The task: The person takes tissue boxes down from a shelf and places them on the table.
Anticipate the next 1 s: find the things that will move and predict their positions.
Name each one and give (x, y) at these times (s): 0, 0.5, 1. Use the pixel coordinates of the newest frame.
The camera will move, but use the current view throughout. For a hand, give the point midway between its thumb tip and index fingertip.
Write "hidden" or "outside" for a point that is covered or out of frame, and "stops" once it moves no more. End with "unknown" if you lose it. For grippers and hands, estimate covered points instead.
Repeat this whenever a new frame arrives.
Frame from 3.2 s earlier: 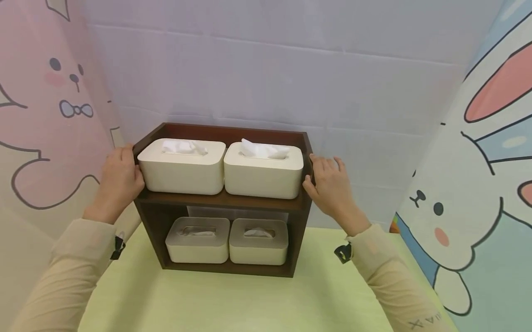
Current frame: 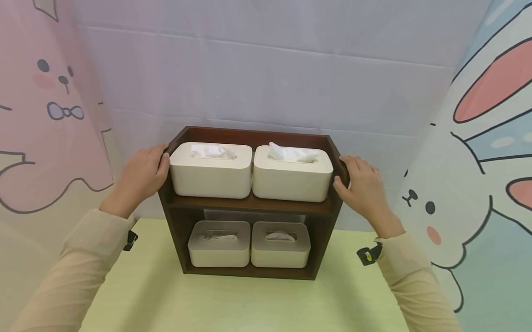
right hand: (339, 168) (326, 155) (296, 153)

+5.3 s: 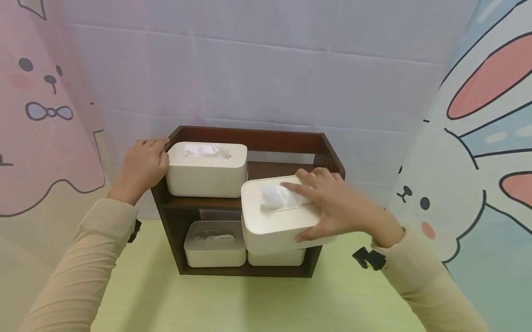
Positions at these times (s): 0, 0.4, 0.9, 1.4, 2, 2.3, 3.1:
cream tissue box: (289, 213) (296, 235) (311, 257) (327, 276) (348, 290) (355, 290) (358, 275)
right hand: (288, 213) (296, 234) (310, 259) (325, 274) (344, 288) (351, 288) (354, 271)

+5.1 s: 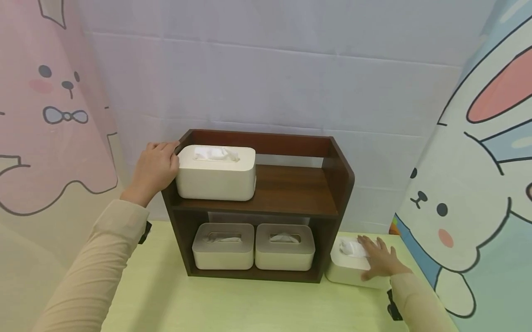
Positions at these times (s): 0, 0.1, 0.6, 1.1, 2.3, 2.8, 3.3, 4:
right hand: (358, 259) (359, 259) (360, 256) (359, 247) (318, 257) (291, 231) (266, 194) (236, 161)

